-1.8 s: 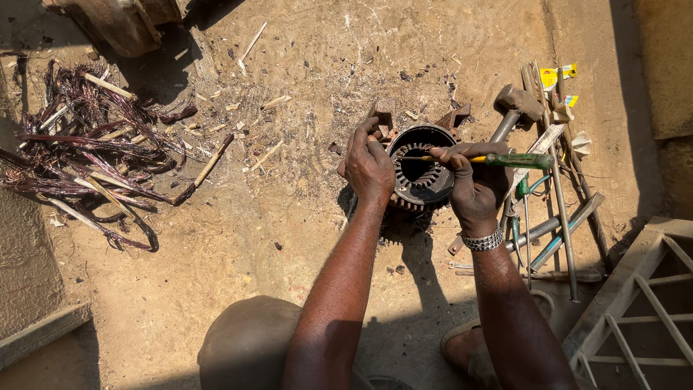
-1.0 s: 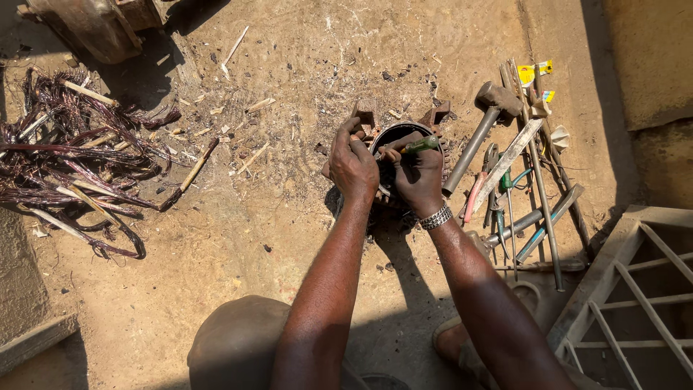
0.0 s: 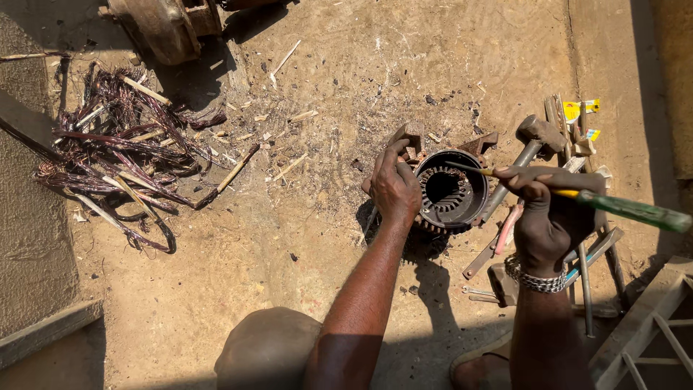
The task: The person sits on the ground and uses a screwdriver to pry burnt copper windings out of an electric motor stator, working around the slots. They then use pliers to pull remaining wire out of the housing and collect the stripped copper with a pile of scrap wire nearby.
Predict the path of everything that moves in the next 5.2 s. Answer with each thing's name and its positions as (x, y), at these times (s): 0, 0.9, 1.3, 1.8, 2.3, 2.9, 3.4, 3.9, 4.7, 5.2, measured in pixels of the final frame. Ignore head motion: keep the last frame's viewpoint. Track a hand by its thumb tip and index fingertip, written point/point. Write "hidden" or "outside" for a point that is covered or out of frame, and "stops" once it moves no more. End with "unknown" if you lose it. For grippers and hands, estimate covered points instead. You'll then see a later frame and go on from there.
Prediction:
green-handled screwdriver: (565, 193) (495, 207) (482, 215) (488, 210) (469, 219) (460, 163) (438, 176) (457, 177) (572, 158) (510, 167)
right hand: (531, 175)/(531, 173) (468, 200)/(479, 193) (460, 207)/(467, 204) (460, 202)/(469, 198) (446, 207)/(455, 206) (441, 162)/(449, 165) (433, 167)/(443, 168) (443, 178)/(443, 175) (539, 156)/(548, 154) (486, 164)/(493, 159)

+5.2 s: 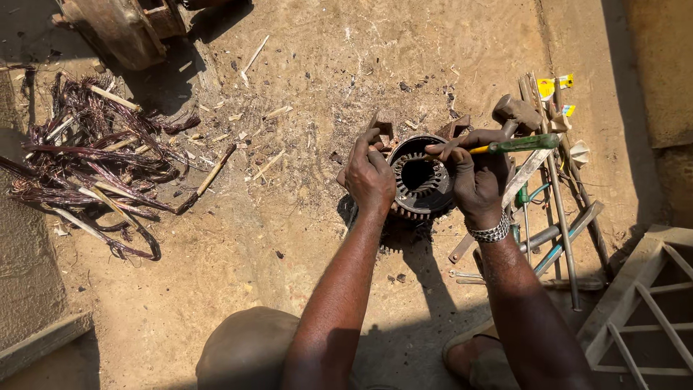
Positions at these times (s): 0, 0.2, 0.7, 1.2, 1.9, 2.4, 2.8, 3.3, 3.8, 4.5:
green-handled screwdriver: (480, 149) (481, 148) (476, 129) (418, 159) (427, 158) (430, 151) (516, 137) (490, 134) (487, 129) (483, 115)
right hand: (456, 149)/(462, 143) (457, 145)/(463, 139) (454, 128)/(450, 128) (412, 155)/(408, 151) (402, 170)/(404, 167) (408, 156)/(413, 153) (491, 132)/(483, 128) (468, 135)/(466, 130) (463, 127)/(465, 125) (462, 116)/(460, 114)

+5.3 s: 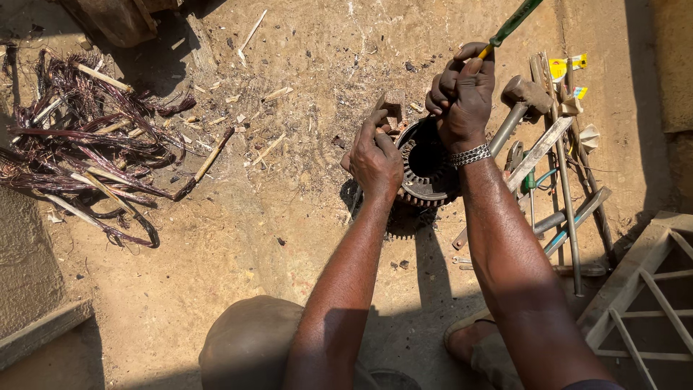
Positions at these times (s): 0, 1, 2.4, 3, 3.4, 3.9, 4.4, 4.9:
green-handled screwdriver: (481, 55) (469, 47) (457, 98) (471, 114) (468, 78) (463, 100) (444, 131) (455, 131)
right hand: (478, 59)/(457, 58) (471, 48)/(447, 60) (455, 110)/(441, 119) (459, 113)/(449, 131) (455, 79)/(447, 111) (452, 107)/(444, 128) (417, 126)/(418, 139) (477, 95)/(449, 131)

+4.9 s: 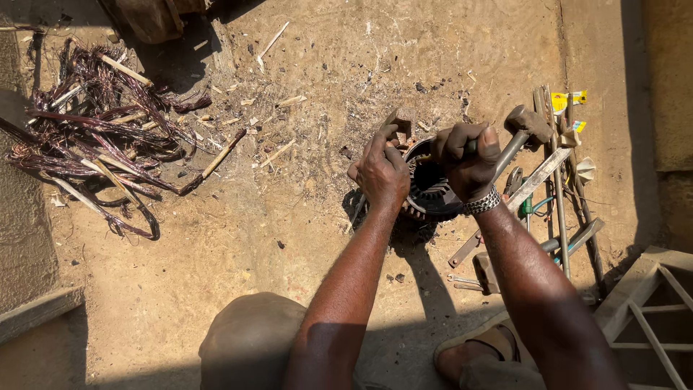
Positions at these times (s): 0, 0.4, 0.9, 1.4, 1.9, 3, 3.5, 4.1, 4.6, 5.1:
green-handled screwdriver: (460, 153) (447, 124) (454, 152) (604, 141) (509, 146) (462, 177) (489, 179) (478, 190) (462, 162) (578, 179)
right hand: (484, 121)/(454, 152) (474, 110)/(447, 141) (482, 135)/(445, 154) outside/(607, 150) (592, 155)/(525, 142) (471, 196)/(446, 176) (535, 206)/(503, 175) (511, 233)/(484, 198) (469, 166)/(450, 166) (632, 179)/(565, 188)

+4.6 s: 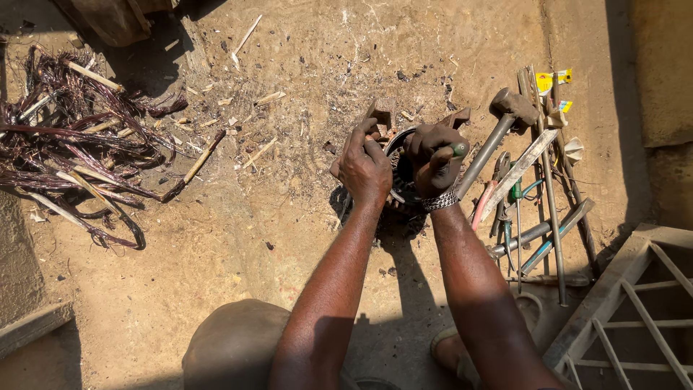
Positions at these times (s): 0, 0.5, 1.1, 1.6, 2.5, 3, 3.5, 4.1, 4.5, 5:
green-handled screwdriver: (442, 149) (555, 161) (486, 150) (473, 156) (489, 186) (519, 169) (515, 192) (521, 182) (508, 169) (528, 166)
right hand: (448, 153)/(431, 154) (607, 158)/(543, 171) (537, 148)/(497, 148) (520, 156)/(484, 156) (525, 187)/(497, 199) (591, 151)/(540, 169) (571, 206)/(544, 202) (585, 178)/(538, 186) (554, 149)/(525, 161) (604, 184)/(554, 158)

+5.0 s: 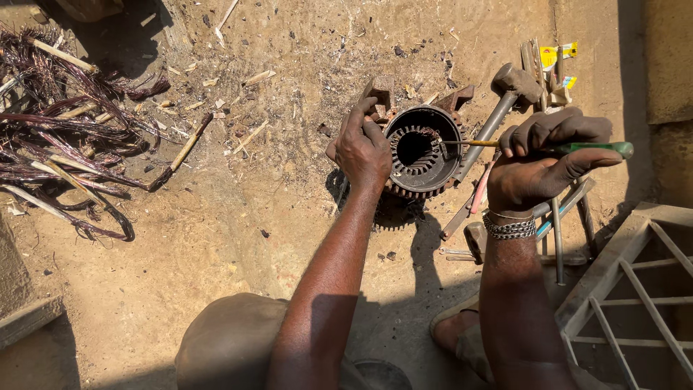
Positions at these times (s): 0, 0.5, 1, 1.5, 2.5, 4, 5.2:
green-handled screwdriver: (535, 146) (526, 147) (471, 136) (559, 155) (504, 135) (558, 167) (524, 149)
electric motor stator housing: (418, 152) (418, 152) (414, 151) (417, 150) (419, 151) (401, 141) (416, 148)
left hand: (367, 120)/(369, 100) (364, 119)/(369, 100) (363, 122)/(367, 104) (366, 118)/(369, 99) (364, 113)/(369, 95) (398, 134)/(395, 149) (398, 138)/(414, 104)
right hand: (616, 164)/(562, 137) (591, 152)/(544, 147) (486, 133)/(469, 134) (632, 197)/(556, 170) (541, 140)/(507, 140) (640, 194)/(561, 175) (598, 164)/(539, 151)

